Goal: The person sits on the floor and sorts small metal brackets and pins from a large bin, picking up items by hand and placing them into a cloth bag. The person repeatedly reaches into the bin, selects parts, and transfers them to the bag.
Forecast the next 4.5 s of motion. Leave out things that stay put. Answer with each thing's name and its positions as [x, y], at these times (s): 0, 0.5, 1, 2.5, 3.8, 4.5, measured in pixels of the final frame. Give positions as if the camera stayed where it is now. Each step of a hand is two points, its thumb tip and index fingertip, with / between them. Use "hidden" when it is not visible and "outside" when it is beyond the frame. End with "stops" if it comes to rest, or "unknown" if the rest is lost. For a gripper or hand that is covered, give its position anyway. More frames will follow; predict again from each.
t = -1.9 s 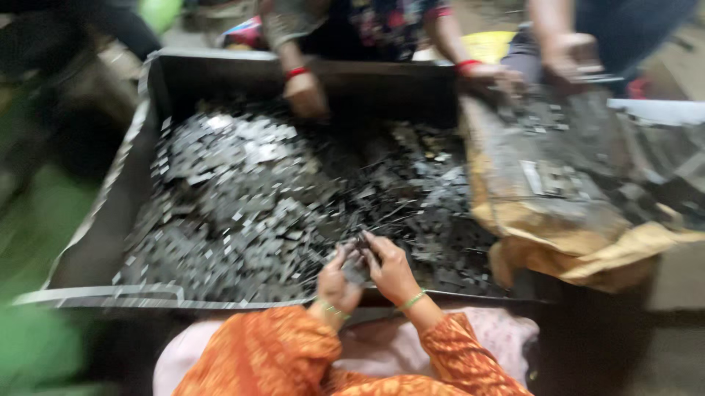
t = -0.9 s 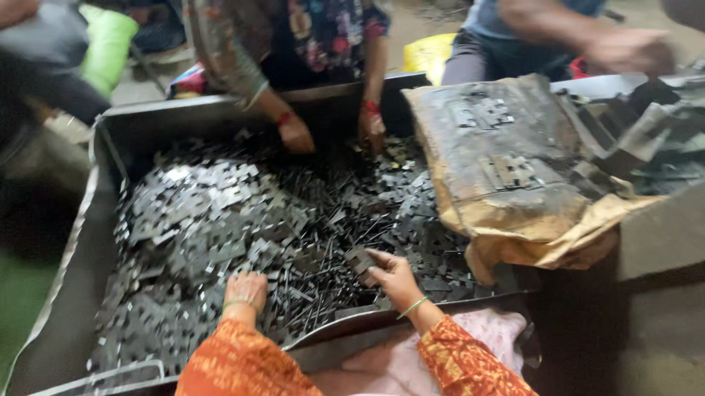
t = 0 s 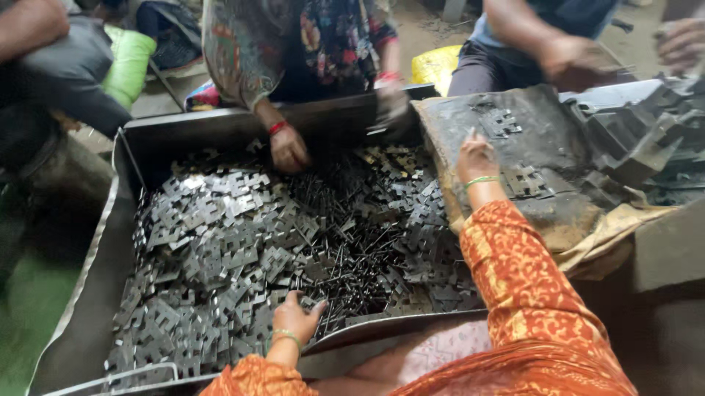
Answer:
notched metal hinge: [473, 136] [472, 153] [472, 153] [472, 153] [472, 153] hidden
notched metal hinge: [300, 299] [314, 298] hidden [332, 302] [544, 141] hidden
notched metal hinge: hidden hidden hidden hidden [262, 308] [231, 276]
left hand: [320, 297]/[298, 289] [326, 294]/[312, 300] [332, 312]/[329, 304] [317, 281]/[330, 279] [274, 307]/[269, 301] [250, 288]/[242, 260]
right hand: [467, 143]/[468, 118] [396, 253]/[393, 249] [396, 271]/[378, 258] [348, 308]/[332, 292] [543, 139]/[547, 124] [470, 147]/[460, 137]

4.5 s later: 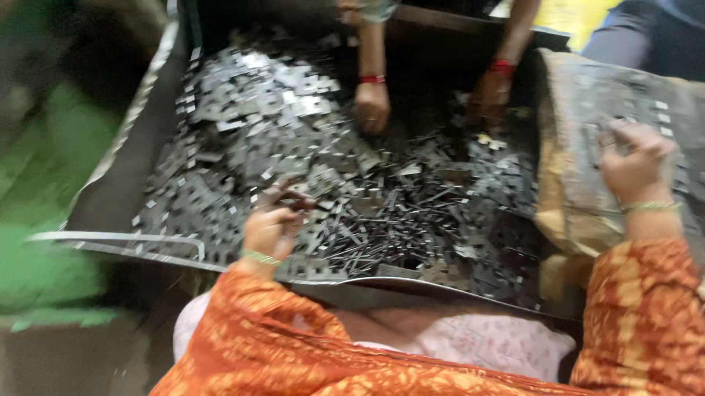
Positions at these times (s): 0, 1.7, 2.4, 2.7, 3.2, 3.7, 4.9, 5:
notched metal hinge: [282, 198] [379, 242] [623, 197] [629, 203] hidden hidden hidden hidden
notched metal hinge: hidden hidden hidden [310, 234] [309, 186] [367, 224] [411, 226] [474, 205]
left hand: [293, 214]/[292, 181] [370, 243]/[368, 234] [301, 256]/[302, 231] [320, 247]/[317, 230] [311, 215]/[290, 187] [364, 225]/[360, 223] [388, 238]/[384, 232] [349, 241]/[333, 232]
right hand: [610, 143]/[603, 126] [390, 256]/[386, 233] [612, 207]/[613, 186] [440, 224]/[440, 208] [369, 196]/[364, 178] [451, 224]/[455, 194] [434, 240]/[431, 220] [492, 220]/[491, 202]

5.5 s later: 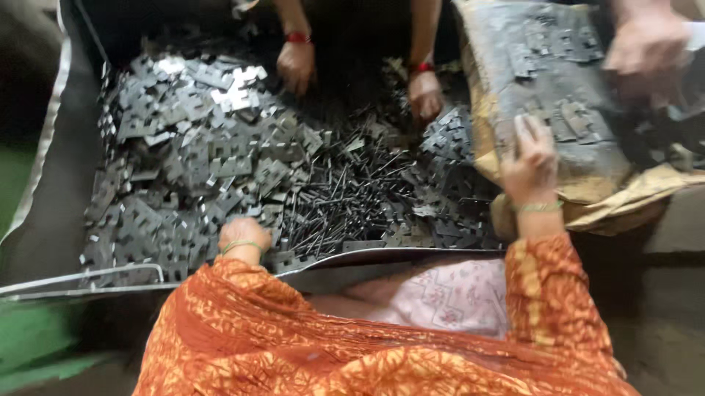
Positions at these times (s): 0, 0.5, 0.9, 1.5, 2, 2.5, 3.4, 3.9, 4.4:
notched metal hinge: [527, 123] [543, 121] [543, 121] [543, 121] hidden hidden hidden hidden hidden
notched metal hinge: hidden [277, 198] [285, 197] [295, 195] [335, 225] [551, 121] stops
notched metal hinge: hidden hidden hidden hidden hidden hidden [258, 190] [292, 207] [320, 221]
left hand: [271, 230]/[252, 230] [275, 188]/[291, 188] [324, 219]/[324, 220] [306, 192]/[304, 189] [336, 215]/[342, 214] [269, 249]/[264, 241] [262, 193]/[255, 172] [315, 221]/[313, 216] [285, 197]/[324, 193]
right hand: [504, 150]/[504, 122] [429, 200]/[427, 200] [398, 192]/[398, 183] [409, 191]/[406, 177] [351, 246]/[343, 226] [547, 126]/[555, 103] [392, 210]/[388, 194] [367, 201]/[355, 196] [355, 218]/[353, 208]

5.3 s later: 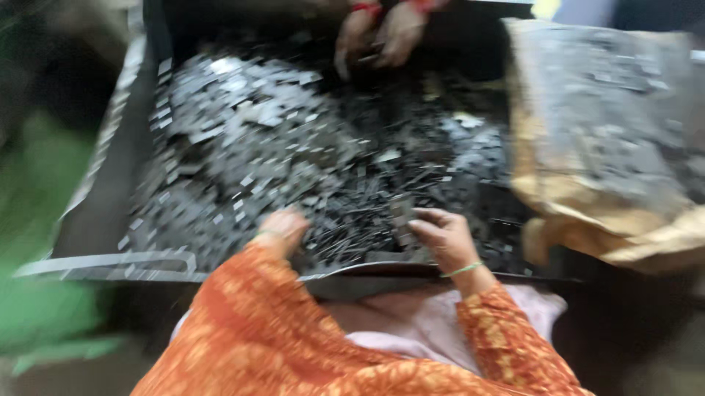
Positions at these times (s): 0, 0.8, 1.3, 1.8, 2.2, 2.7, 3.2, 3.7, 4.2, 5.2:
notched metal hinge: [402, 218] [641, 155] [646, 157] stops
notched metal hinge: hidden hidden [301, 192] [358, 202] [363, 213] [372, 232] [419, 220] [500, 178] [576, 112] [586, 112]
notched metal hinge: hidden hidden hidden hidden hidden hidden hidden [307, 235] [301, 222] [285, 185]
left hand: [302, 238]/[300, 235] [289, 226]/[292, 219] [315, 198]/[316, 173] [353, 206]/[349, 205] [360, 206]/[348, 194] [362, 212]/[373, 209] [298, 269]/[299, 245] [294, 244]/[293, 222] [333, 218]/[335, 214] [295, 197]/[295, 173]
right hand: [418, 223]/[413, 211] [636, 151]/[631, 146] [416, 237]/[413, 219] [426, 226]/[423, 216] [462, 185]/[458, 189] [383, 239]/[378, 214] [434, 227]/[423, 209] [509, 192]/[504, 171] [572, 121]/[569, 94] [438, 227]/[431, 205]

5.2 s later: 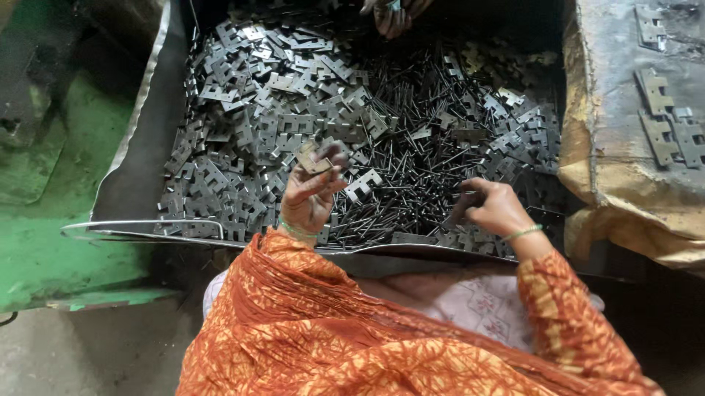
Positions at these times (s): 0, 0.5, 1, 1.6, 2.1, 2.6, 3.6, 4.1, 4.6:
notched metal hinge: [314, 160] [353, 169] [383, 176] [425, 209] [534, 149] [630, 95] [683, 108] hidden hidden
grey metal hinge leaf: hidden hidden hidden hidden hidden [350, 192] [347, 239] [353, 242] [352, 244]
rusty metal hinge leaf: hidden hidden hidden hidden hidden hidden hidden [511, 222] [457, 210]
left hand: [324, 172]/[324, 147] [399, 185]/[401, 181] [401, 184]/[398, 184] [406, 177]/[420, 186] [361, 196]/[342, 179] [363, 190]/[363, 184] [340, 245]/[356, 215] [348, 244]/[362, 217] [349, 245]/[361, 219]
right hand: [469, 211]/[463, 188] [445, 222]/[444, 214] [478, 198]/[477, 182] [431, 215]/[429, 191] [551, 164]/[559, 138] [608, 129]/[608, 116] [480, 256]/[501, 211] [517, 215]/[519, 192] [470, 263]/[464, 220]

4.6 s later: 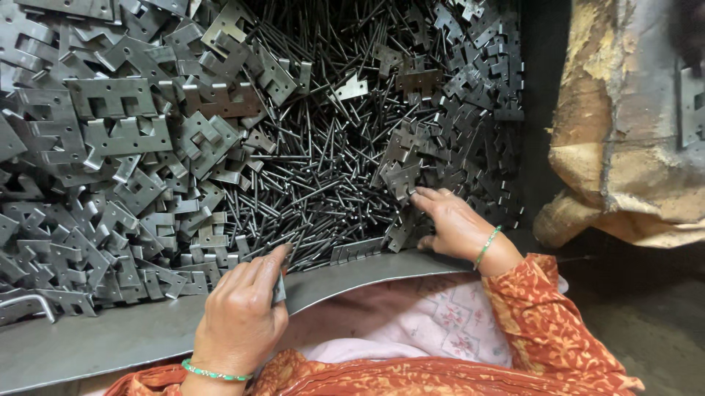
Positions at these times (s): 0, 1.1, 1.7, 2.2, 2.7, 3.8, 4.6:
grey metal hinge leaf: [279, 288] [282, 286] [282, 286] [282, 279] [286, 279] [258, 250] [251, 272]
bunch of metal hinge leaves: [401, 229] [399, 232] [406, 203] [345, 143] [345, 143] hidden hidden
dark metal hinge leaf: [357, 250] [357, 250] [357, 250] [357, 250] [349, 249] [384, 187] [340, 212]
left hand: [274, 286]/[283, 246] [276, 286]/[286, 246] [275, 286]/[286, 245] [276, 278]/[281, 242] [280, 281]/[284, 245] [277, 246]/[272, 227] [236, 239]/[271, 234]
right hand: [424, 247]/[413, 193] [402, 246]/[407, 209] [417, 218]/[400, 191] [377, 182]/[381, 155] [383, 241]/[377, 237] [386, 203]/[376, 183] [335, 227]/[321, 211]

